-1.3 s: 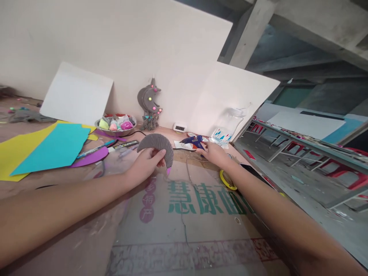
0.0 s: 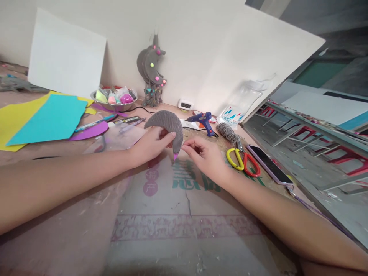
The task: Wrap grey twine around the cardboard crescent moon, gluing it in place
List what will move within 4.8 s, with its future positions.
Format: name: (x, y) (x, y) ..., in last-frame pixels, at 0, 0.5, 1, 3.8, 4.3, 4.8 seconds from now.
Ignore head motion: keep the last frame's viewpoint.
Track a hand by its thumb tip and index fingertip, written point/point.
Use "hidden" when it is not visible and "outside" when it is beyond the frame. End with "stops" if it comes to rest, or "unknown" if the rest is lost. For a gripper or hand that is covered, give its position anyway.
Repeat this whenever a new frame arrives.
strand of grey twine: (182, 149) (180, 148) (180, 149) (172, 161) stops
left hand: (176, 133)/(170, 147) (171, 126)/(167, 139) (173, 128)/(170, 141) (174, 131)/(172, 142) (174, 131)/(171, 142) (173, 129)/(170, 143)

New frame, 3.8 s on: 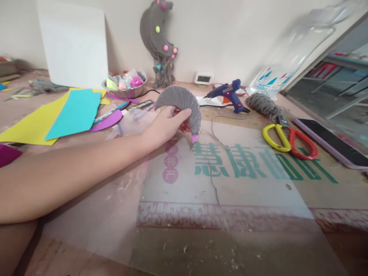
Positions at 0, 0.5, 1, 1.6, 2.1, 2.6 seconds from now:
strand of grey twine: (191, 147) (191, 146) (191, 145) (199, 139) (201, 135) (196, 145)

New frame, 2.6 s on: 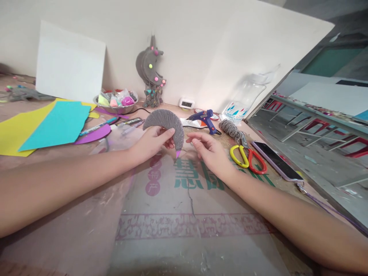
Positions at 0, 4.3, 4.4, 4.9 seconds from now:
strand of grey twine: (177, 159) hidden hidden (180, 150)

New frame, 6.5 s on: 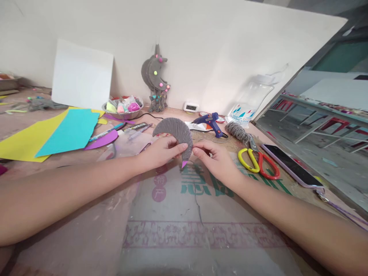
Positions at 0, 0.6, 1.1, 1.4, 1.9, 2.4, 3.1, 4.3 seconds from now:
twine-wrapped cardboard crescent moon: (177, 128) (179, 128) (175, 124) (174, 124) (174, 125) (179, 128) (175, 124) (193, 141)
strand of grey twine: (191, 155) (191, 154) (187, 153) (187, 155) (189, 153) (191, 155) (186, 156) (191, 165)
left hand: (189, 144)/(177, 157) (188, 143)/(178, 155) (184, 137)/(174, 150) (183, 136)/(175, 151) (183, 136)/(175, 152) (187, 142)/(176, 155) (184, 138)/(175, 150) (188, 149)/(192, 157)
right hand: (193, 149)/(191, 152) (192, 150)/(195, 157) (190, 152)/(189, 155) (190, 153)/(190, 158) (192, 151)/(191, 156) (193, 151)/(192, 156) (188, 155)/(188, 158) (193, 154)/(197, 147)

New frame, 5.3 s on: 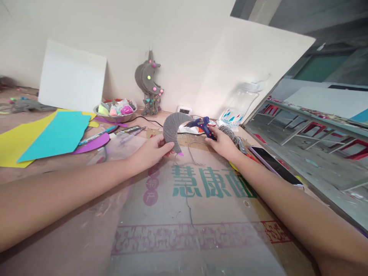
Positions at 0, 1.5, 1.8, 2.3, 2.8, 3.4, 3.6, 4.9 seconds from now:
twine-wrapped cardboard crescent moon: (171, 126) (166, 125) (162, 123) stops
blue hot glue gun: (201, 124) (208, 154) (208, 153) (205, 155) stops
right hand: (207, 138)/(208, 126) (197, 162)/(197, 158) (197, 160)/(203, 161) (195, 162)/(198, 161) (194, 162)/(199, 160) (195, 163)/(198, 160) (195, 163)/(198, 160) (196, 160)/(197, 153)

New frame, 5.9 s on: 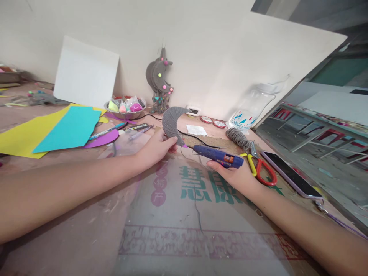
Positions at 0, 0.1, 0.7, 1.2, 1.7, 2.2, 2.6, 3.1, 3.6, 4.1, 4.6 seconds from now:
twine-wrapped cardboard crescent moon: (170, 121) (170, 121) (171, 121) (172, 121) (174, 124) (173, 132) (179, 130) (181, 129) (180, 121) (179, 118) (184, 122)
blue hot glue gun: (219, 156) (218, 156) (221, 149) (217, 121) (209, 123) (213, 125) stops
strand of grey twine: (182, 154) (182, 154) (183, 155) (183, 154) (184, 156) (186, 157) (194, 157) (197, 153) (202, 150) (200, 152) (199, 153)
left hand: (178, 139)/(178, 142) (179, 138)/(179, 142) (180, 139)/(178, 146) (178, 134)/(177, 141) (180, 137)/(179, 139) (180, 139)/(177, 127) (186, 155)/(186, 144) (189, 158)/(185, 146) (191, 153)/(183, 142) (191, 154)/(184, 142) (189, 152)/(186, 145)
right hand: (208, 161)/(208, 153) (207, 162)/(207, 152) (211, 154)/(214, 151) (214, 126)/(214, 131) (212, 130)/(216, 128) (188, 168)/(188, 163) (198, 159)/(193, 159) (203, 151)/(198, 154) (207, 148)/(205, 150) (204, 151)/(203, 153) (205, 149)/(200, 147)

